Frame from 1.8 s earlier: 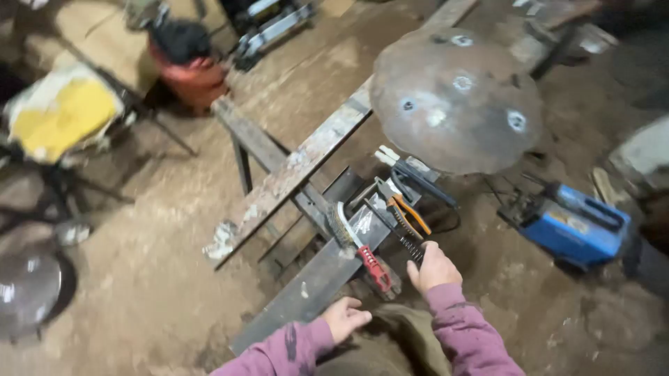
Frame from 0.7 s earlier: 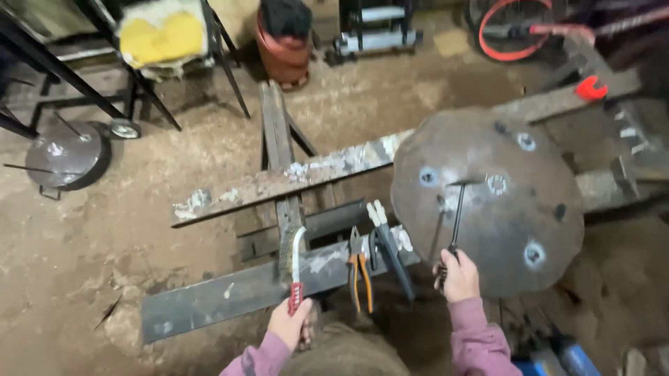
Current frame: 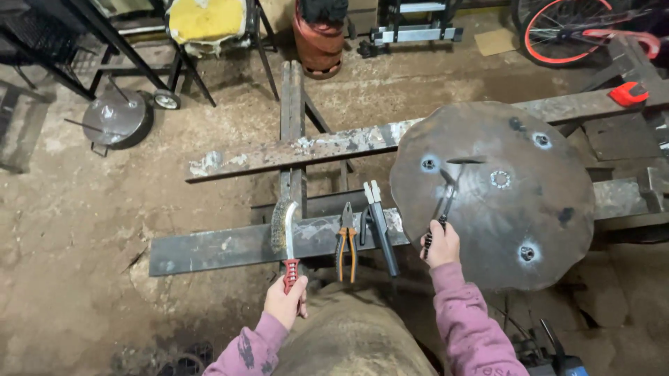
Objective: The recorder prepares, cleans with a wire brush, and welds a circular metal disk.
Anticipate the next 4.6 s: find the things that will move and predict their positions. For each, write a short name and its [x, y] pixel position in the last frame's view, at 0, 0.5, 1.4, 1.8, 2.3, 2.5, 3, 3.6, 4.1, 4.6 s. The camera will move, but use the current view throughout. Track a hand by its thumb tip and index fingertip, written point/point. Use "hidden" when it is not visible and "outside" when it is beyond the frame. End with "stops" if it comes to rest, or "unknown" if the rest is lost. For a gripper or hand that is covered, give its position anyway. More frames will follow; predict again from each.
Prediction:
chipping hammer with spring handle: [446, 209] [441, 208] [454, 206] [449, 207] [433, 212] [444, 212] [457, 208] [460, 205] [453, 218] [453, 208]
right hand: [434, 221]/[430, 229] [433, 217]/[427, 225] [441, 217]/[436, 225] [442, 217]/[435, 225] [423, 223]/[418, 230] [448, 231]/[461, 232] [470, 224]/[483, 220] [471, 221]/[486, 219] [466, 232]/[480, 227] [464, 226]/[477, 222]

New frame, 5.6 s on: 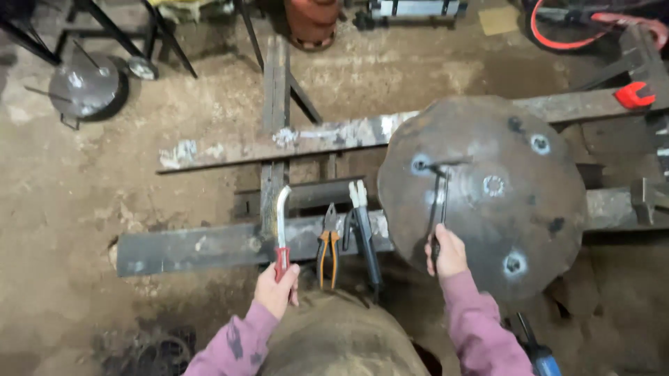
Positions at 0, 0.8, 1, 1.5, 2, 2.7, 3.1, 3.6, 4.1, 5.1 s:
red-handled wire brush: [281, 239] [301, 260] [310, 261] [320, 257] [328, 247] [313, 259] [311, 258] [311, 257] stops
chipping hammer with spring handle: [442, 214] [440, 200] [435, 206] [449, 204] [449, 309] [477, 294] [471, 298] [472, 297] [475, 287] [467, 281]
left hand: [295, 268]/[294, 275] [326, 287]/[326, 292] [335, 288]/[336, 293] [343, 285]/[343, 291] [344, 279]/[343, 274] [324, 294]/[325, 288] [323, 293]/[324, 287] [321, 293]/[323, 287] stops
right hand: [447, 227]/[435, 240] [447, 213]/[440, 230] [449, 209]/[443, 225] [460, 211]/[455, 228] [465, 322]/[472, 319] [481, 314]/[492, 317] [479, 313]/[488, 318] [479, 313]/[488, 318] [481, 310]/[492, 310] [464, 297]/[470, 303]

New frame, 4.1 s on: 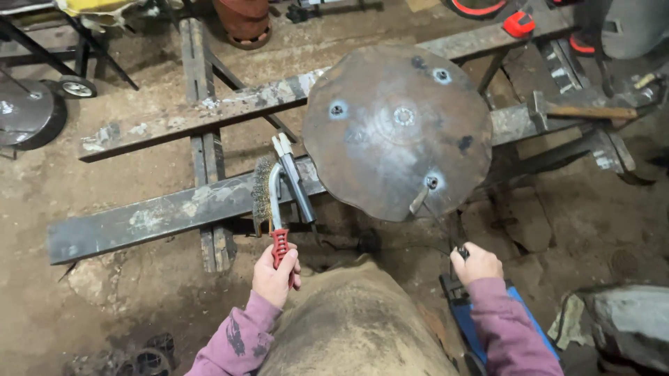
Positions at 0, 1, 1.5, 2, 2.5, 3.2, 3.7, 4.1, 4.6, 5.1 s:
red-handled wire brush: [277, 221] [275, 221] [275, 219] [277, 220] [277, 220] [274, 221] [283, 218] [289, 218] [291, 218] [299, 211]
chipping hammer with spring handle: [445, 232] [436, 226] [432, 229] [434, 230] [435, 236] [441, 232] [464, 228] [453, 225] [455, 224] [447, 221]
left hand: [293, 252]/[294, 249] [291, 252]/[292, 249] [291, 251]/[293, 247] [293, 251]/[294, 248] [292, 253]/[294, 249] [289, 252]/[291, 249] [296, 249]/[297, 246] [301, 252]/[301, 247] [302, 251]/[302, 248] [312, 242]/[312, 240]
right hand: [453, 252]/[463, 250] [435, 241]/[442, 247] [432, 244]/[439, 251] [435, 245]/[442, 251] [440, 251]/[447, 254] [446, 247]/[452, 249] [453, 231]/[446, 239] [443, 227]/[435, 234] [447, 226]/[438, 233] [442, 229]/[440, 242]

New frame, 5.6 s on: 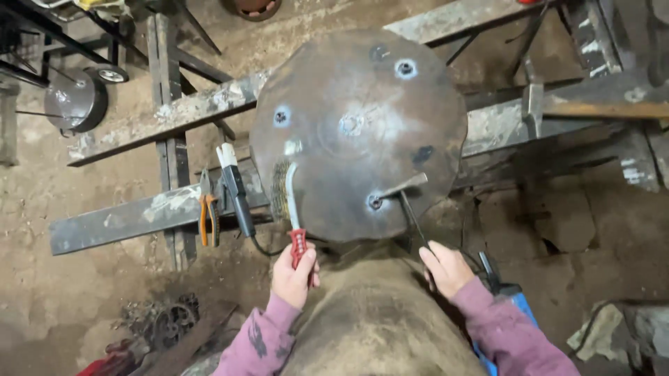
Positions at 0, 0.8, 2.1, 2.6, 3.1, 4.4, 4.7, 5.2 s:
red-handled wire brush: [295, 222] [310, 212] [314, 217] [311, 218] [312, 219] [314, 216] [316, 213] [319, 220]
chipping hammer with spring handle: [419, 232] [473, 129] [478, 110] [484, 101] [490, 99] [496, 112] [499, 113] [507, 105]
left hand: [311, 252]/[313, 249] [329, 239]/[331, 238] [340, 237]/[341, 235] [338, 240]/[338, 237] [339, 239]/[340, 237] [340, 237]/[341, 235] [343, 235]/[343, 233] [347, 242]/[347, 240]
right hand: [422, 251]/[426, 263] [483, 145]/[501, 148] [489, 122]/[505, 119] [498, 114]/[513, 108] [503, 110]/[519, 106] [484, 124]/[476, 139] [487, 124]/[482, 138] [501, 110]/[500, 129]

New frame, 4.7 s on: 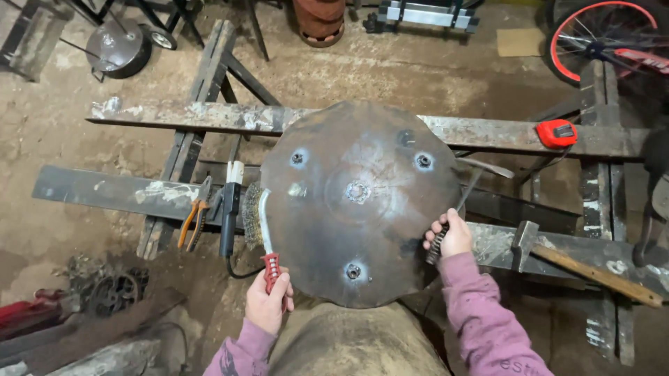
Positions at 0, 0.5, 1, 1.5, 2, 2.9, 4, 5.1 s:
red-handled wire brush: [268, 248] [268, 255] [281, 253] [277, 252] [266, 252] [136, 319] [310, 154] [280, 183]
chipping hammer with spring handle: [458, 208] [468, 203] [482, 190] [478, 186] [360, 190] [202, 141] [119, 138] [119, 138]
left hand: [285, 276]/[287, 273] [287, 284]/[289, 280] [298, 281]/[300, 277] [296, 281]/[298, 278] [280, 275]/[286, 277] [130, 344]/[153, 327] [305, 167]/[299, 174] [284, 189]/[276, 195]
right hand: [450, 210]/[442, 221] [465, 203]/[459, 219] [475, 196]/[473, 217] [473, 195]/[473, 216] [395, 207]/[396, 209] [220, 151]/[236, 150] [366, 213]/[375, 201] [373, 224]/[391, 186]

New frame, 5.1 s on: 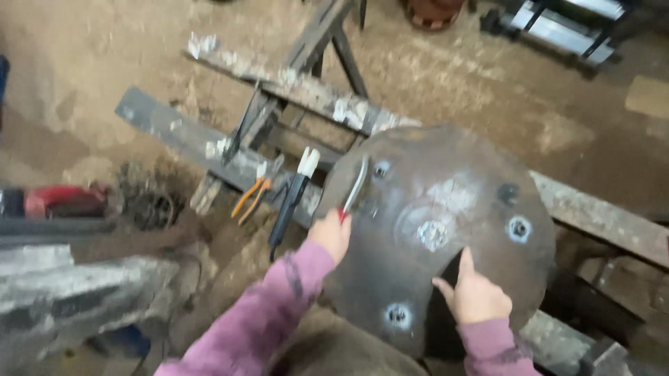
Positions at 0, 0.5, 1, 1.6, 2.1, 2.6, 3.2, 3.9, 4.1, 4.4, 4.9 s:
red-handled wire brush: [348, 205] [334, 210] [320, 191] [340, 169] [351, 170] [416, 192] [443, 198] [432, 184] [424, 178] [439, 187] [432, 218]
left hand: [351, 213]/[341, 215] [324, 222]/[312, 219] [306, 200]/[302, 195] [324, 175]/[317, 164] [334, 171]/[330, 161] [385, 203]/[412, 185] [428, 210]/[441, 193] [420, 176]/[415, 172] [404, 170]/[403, 168] [422, 180]/[419, 179] [409, 233]/[440, 220]
right hand: [437, 281]/[470, 247] [422, 283]/[462, 247] [424, 284]/[460, 247] [425, 289]/[454, 246] [425, 282]/[452, 240] [415, 283]/[466, 259] [406, 290]/[447, 263] [406, 288]/[445, 258] [405, 287]/[441, 255] [403, 287]/[441, 256] [408, 288]/[449, 259]

